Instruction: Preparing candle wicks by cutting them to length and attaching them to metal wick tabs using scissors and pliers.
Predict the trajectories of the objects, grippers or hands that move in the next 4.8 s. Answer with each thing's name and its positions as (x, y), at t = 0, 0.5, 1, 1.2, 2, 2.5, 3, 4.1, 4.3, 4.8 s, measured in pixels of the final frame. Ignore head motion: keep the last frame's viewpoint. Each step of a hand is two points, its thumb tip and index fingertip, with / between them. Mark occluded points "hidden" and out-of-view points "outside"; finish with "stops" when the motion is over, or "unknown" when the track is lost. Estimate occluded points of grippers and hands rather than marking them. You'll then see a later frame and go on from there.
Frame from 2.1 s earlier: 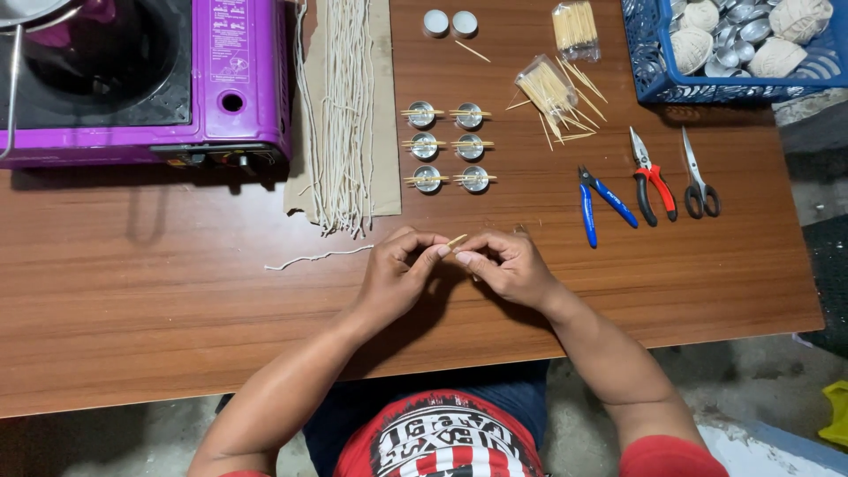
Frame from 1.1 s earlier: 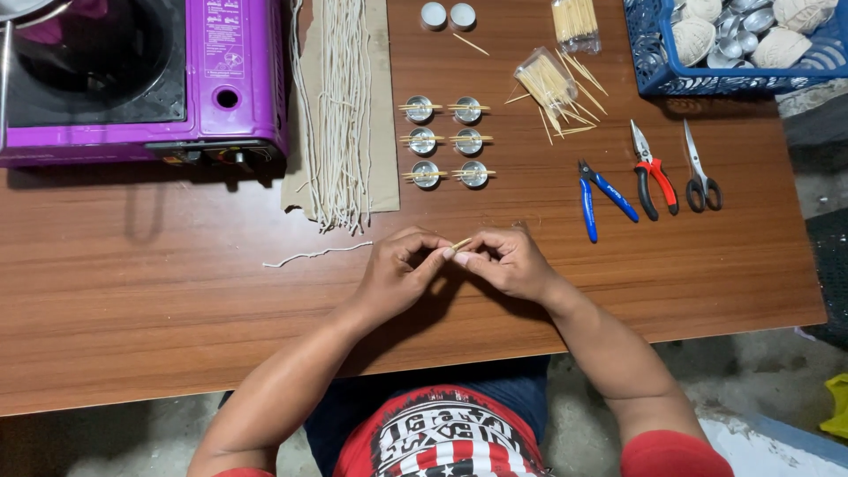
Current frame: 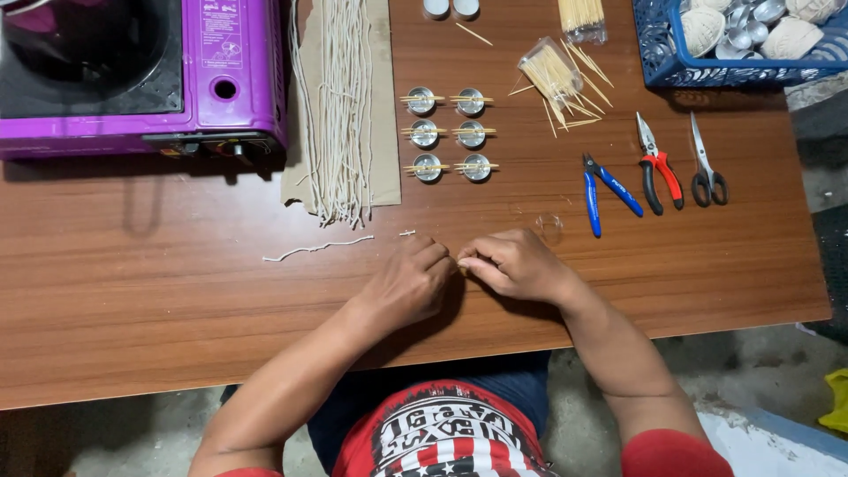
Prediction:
wire-bound pair of toothpicks: (457, 265) (448, 244) (447, 250) (450, 256) (447, 272) (447, 250) (450, 254) (445, 264) (446, 255) (446, 251)
small coil of thin wire: (549, 228) (552, 236) (539, 236) (543, 237) (558, 242) (556, 271) (548, 272) (558, 268) (558, 270) (550, 275)
left hand: (446, 271)/(442, 275) (442, 246)/(445, 245) (448, 256)/(449, 252) (450, 265)/(448, 263) (438, 282)/(432, 281) (443, 251)/(447, 250) (447, 256)/(449, 253) (441, 272)/(437, 270) (440, 254)/(441, 254) (443, 251)/(444, 252)
right hand: (464, 262)/(464, 261) (451, 251)/(446, 250) (458, 260)/(454, 259) (460, 259)/(459, 257) (455, 265)/(464, 269) (458, 261)/(453, 256) (460, 262)/(456, 259) (452, 265)/(459, 267) (454, 263)/(458, 260) (460, 266)/(454, 261)

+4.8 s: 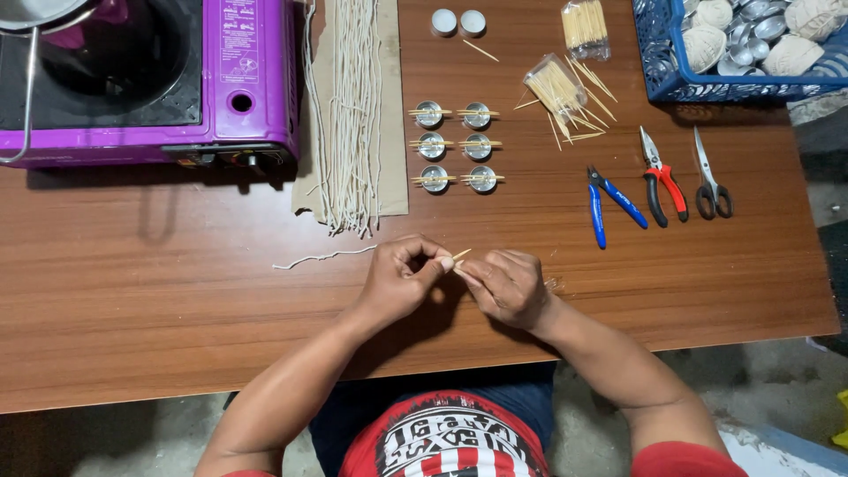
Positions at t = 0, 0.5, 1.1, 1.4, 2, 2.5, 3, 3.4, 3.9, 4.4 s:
wire-bound pair of toothpicks: (452, 260) (453, 272) (448, 288) (448, 275) (448, 259) (454, 258) (457, 256) stops
small coil of thin wire: (554, 285) hidden hidden hidden hidden hidden hidden hidden (505, 303) (502, 304)
left hand: (448, 260)/(450, 261) (453, 276)/(451, 276) (443, 293)/(435, 292) (438, 284)/(436, 280) (443, 261)/(443, 261) (450, 259)/(450, 258) (453, 257)/(454, 258) (454, 257)/(453, 256) (456, 260)/(455, 262) (457, 262)/(455, 263)
right hand: (465, 275)/(459, 270) (463, 273)/(459, 270) (459, 286)/(454, 280) (454, 274)/(455, 272) (457, 272)/(453, 264) (465, 259)/(464, 243) (466, 254)/(463, 249) (466, 253)/(463, 246) (474, 250)/(469, 247) (473, 253)/(469, 249)

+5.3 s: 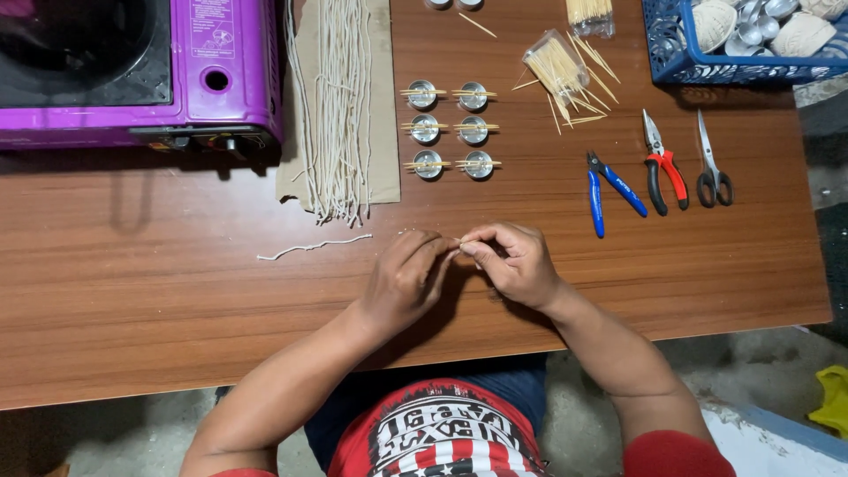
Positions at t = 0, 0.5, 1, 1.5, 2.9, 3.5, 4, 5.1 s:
wire-bound pair of toothpicks: (458, 244) (455, 254) (451, 245) (447, 239) (439, 237) (437, 234) stops
blue-handled wire cutters: (607, 187) (607, 187) (607, 187) (607, 187) (607, 187) (598, 188) (513, 282) (463, 275)
left hand: (454, 253)/(452, 245) (449, 260)/(449, 253) (445, 249)/(451, 244) (448, 245)/(449, 238) (439, 241)/(444, 241) (436, 231)/(440, 234) stops
right hand: (465, 240)/(463, 242) (458, 251)/(454, 252) (463, 250)/(459, 239) (458, 247)/(456, 240) (557, 197)/(555, 186) (583, 212)/(621, 173) (526, 294)/(496, 268) (467, 272)/(448, 265)

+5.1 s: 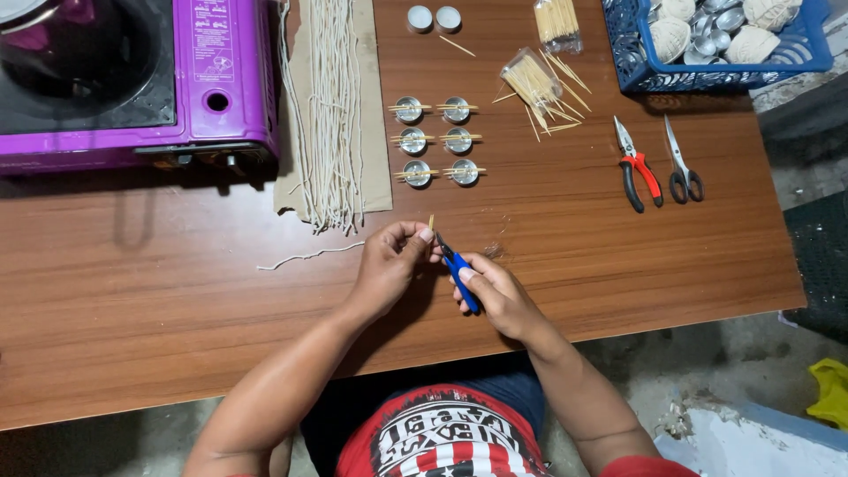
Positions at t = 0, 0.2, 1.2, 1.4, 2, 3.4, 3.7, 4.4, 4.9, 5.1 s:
blue-handled wire cutters: (458, 272) (459, 271) (594, 184) (593, 188) (590, 192) (601, 195) stops
left hand: (427, 229)/(432, 230) (428, 231)/(433, 230) (426, 226)/(431, 227) (424, 225)/(430, 225) (422, 225)/(429, 225) (439, 242)/(438, 241) (431, 235)/(437, 234) (435, 241)/(435, 240) (444, 250)/(441, 230) (443, 239)/(441, 227)
right hand: (462, 270)/(444, 265) (462, 268)/(443, 266) (587, 198)/(604, 171) (587, 201)/(609, 173) (574, 196)/(592, 166) (452, 234)/(453, 235) (455, 224)/(454, 227) (452, 236)/(452, 235) (461, 223)/(455, 221) (451, 231)/(445, 228)

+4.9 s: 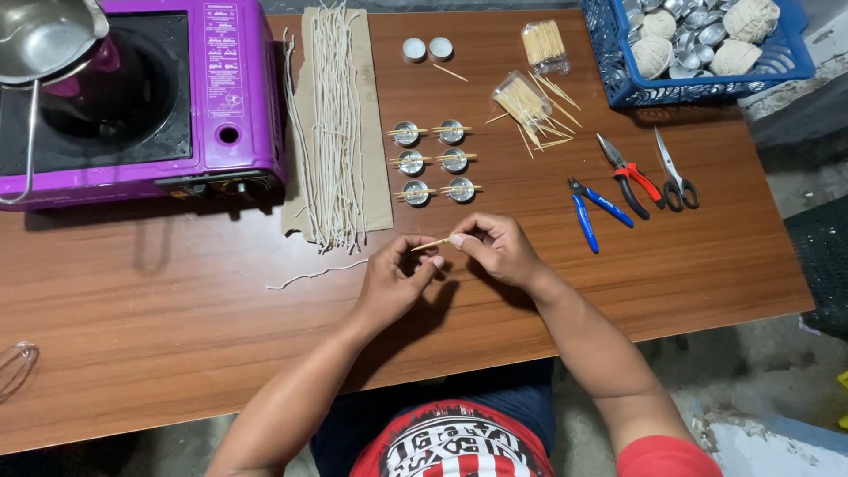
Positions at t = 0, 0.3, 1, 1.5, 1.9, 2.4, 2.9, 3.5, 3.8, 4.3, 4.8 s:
left hand: (441, 265)/(437, 247) (439, 255)/(437, 244) (435, 256)/(434, 244) (429, 254)/(430, 252) (433, 258)/(438, 241) (431, 251)/(435, 249) (443, 260)/(439, 241) stops
right hand: (456, 239)/(450, 238) (447, 247)/(441, 245) (448, 245)/(445, 245) (443, 247)/(441, 249) (451, 243)/(447, 240) (445, 249)/(442, 246) (448, 243)/(443, 240) (448, 248)/(445, 246) (449, 243)/(447, 240) (456, 261)/(452, 258) (453, 258)/(450, 257)

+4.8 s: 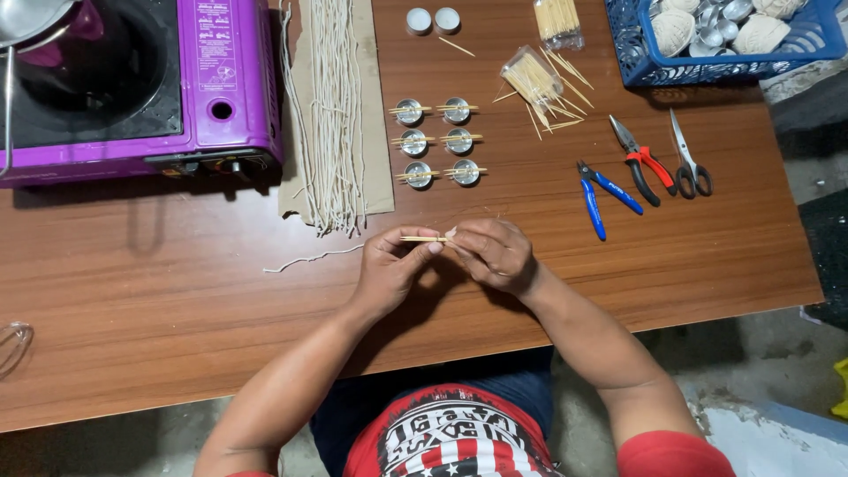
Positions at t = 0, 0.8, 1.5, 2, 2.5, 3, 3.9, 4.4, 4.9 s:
red and black needle-nose pliers: (639, 156) (639, 156) (639, 156) (639, 156) (639, 156) (640, 155) (537, 251) (485, 276) (476, 272)
right hand: (456, 245)/(452, 243) (446, 244)/(444, 242) (458, 246)/(450, 242) (446, 250)/(442, 245) (477, 237)/(468, 224) (628, 175)/(649, 171) (555, 264)/(525, 253) (489, 291)/(504, 299) (483, 289)/(492, 298)

